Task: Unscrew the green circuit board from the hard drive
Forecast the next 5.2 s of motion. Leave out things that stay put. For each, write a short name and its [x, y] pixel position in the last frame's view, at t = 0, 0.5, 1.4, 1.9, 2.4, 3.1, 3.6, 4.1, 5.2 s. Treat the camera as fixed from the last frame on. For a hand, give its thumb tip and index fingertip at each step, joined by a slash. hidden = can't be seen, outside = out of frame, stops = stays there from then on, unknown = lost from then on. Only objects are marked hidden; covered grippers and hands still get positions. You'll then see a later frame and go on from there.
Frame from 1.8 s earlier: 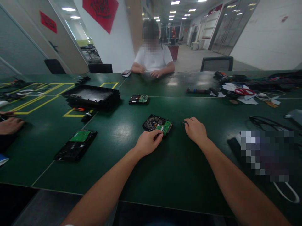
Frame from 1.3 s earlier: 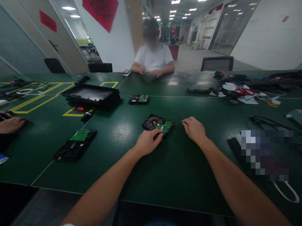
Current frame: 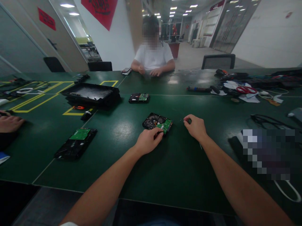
black hard drive with green circuit board: [158, 124] [158, 124] [159, 124] [159, 122] [155, 120] [155, 121] [154, 121] [152, 122] [178, 135]
black and yellow screwdriver: [194, 134] [196, 135] [193, 132] [193, 131] [192, 130] [192, 130] [194, 128] [198, 133] [205, 134]
left hand: [162, 134]/[164, 132] [163, 134]/[164, 132] [159, 128]/[159, 122] [169, 134]/[173, 127] [153, 131]/[158, 128] [165, 134]/[160, 125] [160, 130]/[156, 127] [154, 130]/[148, 124] [169, 146]/[171, 136]
right hand: [185, 120]/[184, 120] [187, 119]/[187, 121] [185, 122]/[184, 123] [184, 122]/[185, 124] [182, 122]/[183, 119] [184, 116]/[185, 118] [184, 118]/[185, 117] [189, 118]/[189, 120] [195, 121]/[194, 123]

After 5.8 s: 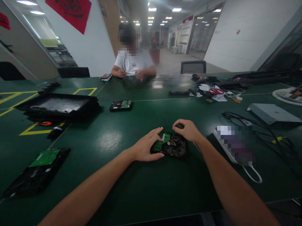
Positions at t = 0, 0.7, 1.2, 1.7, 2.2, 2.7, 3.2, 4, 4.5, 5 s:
black and yellow screwdriver: [186, 133] [176, 135] [176, 135] [179, 130] [188, 118] [183, 118] [183, 116] [174, 121] stops
left hand: [162, 154]/[164, 142] [158, 142]/[164, 134] [158, 142]/[164, 134] [159, 143]/[164, 134] [161, 159]/[164, 135] [161, 157]/[163, 135] [161, 154]/[161, 133] stops
right hand: [174, 127]/[174, 128] [169, 135]/[168, 137] [169, 135]/[168, 137] [174, 129]/[169, 128] [184, 114]/[187, 107] [180, 118]/[178, 109] [181, 118]/[181, 107] [172, 123]/[177, 110] stops

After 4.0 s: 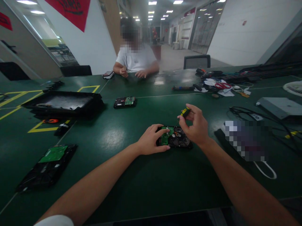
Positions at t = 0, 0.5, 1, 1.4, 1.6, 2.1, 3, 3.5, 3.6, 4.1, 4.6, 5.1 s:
left hand: [169, 149]/[170, 130] [169, 149]/[170, 130] [169, 149]/[170, 130] [169, 149]/[170, 130] [169, 149]/[170, 130] [169, 149]/[170, 130] [166, 140]/[170, 130] stops

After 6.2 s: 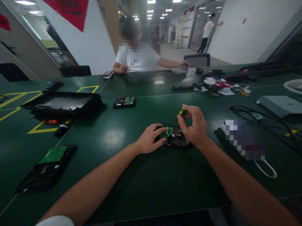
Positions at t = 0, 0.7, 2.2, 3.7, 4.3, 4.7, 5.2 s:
right hand: [180, 117]/[182, 105] [180, 118]/[181, 105] [179, 117]/[182, 106] [180, 117]/[183, 107] [180, 117]/[183, 106] [182, 115]/[181, 104] [176, 107]/[175, 108]

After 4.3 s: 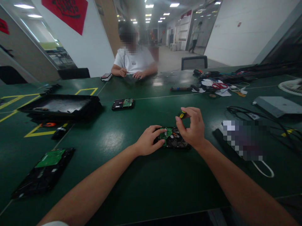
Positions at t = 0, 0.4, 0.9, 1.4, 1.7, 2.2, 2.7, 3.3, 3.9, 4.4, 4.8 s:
black and yellow screwdriver: [181, 117] [179, 116] [175, 114] [175, 115] [177, 114] [174, 118] [174, 118] [174, 118] [177, 114] [178, 113] [180, 113]
right hand: [179, 118]/[181, 108] [180, 117]/[179, 106] [174, 109]/[173, 109] [175, 114]/[171, 117] [174, 110]/[171, 112] [175, 112]/[174, 114] [171, 110]/[173, 116] [172, 110]/[175, 111] [174, 117]/[170, 114] [172, 115]/[172, 112] [184, 114]/[183, 110]

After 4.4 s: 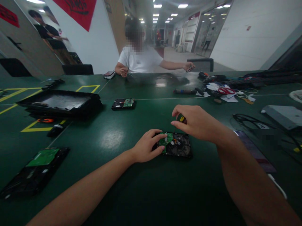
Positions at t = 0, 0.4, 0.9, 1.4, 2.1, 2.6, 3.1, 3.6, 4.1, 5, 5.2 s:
black and yellow screwdriver: [181, 120] [183, 119] [219, 125] [198, 123] [195, 119] [198, 121] [192, 124] [188, 126] [187, 126] [185, 128] [186, 128]
left hand: [164, 148]/[169, 135] [164, 148]/[168, 135] [164, 148]/[168, 136] [164, 148]/[169, 136] [166, 160]/[167, 136] [166, 162]/[167, 134] [166, 159]/[169, 137] [166, 160]/[168, 138] [166, 158]/[168, 139] stops
right hand: [174, 122]/[174, 118] [187, 121]/[186, 116] [222, 127]/[227, 127] [202, 127]/[201, 123] [189, 121]/[194, 112] [194, 122]/[200, 109] [188, 127]/[198, 112] [184, 129]/[192, 114] [183, 129]/[190, 114] [182, 131]/[187, 116] [182, 131]/[188, 116]

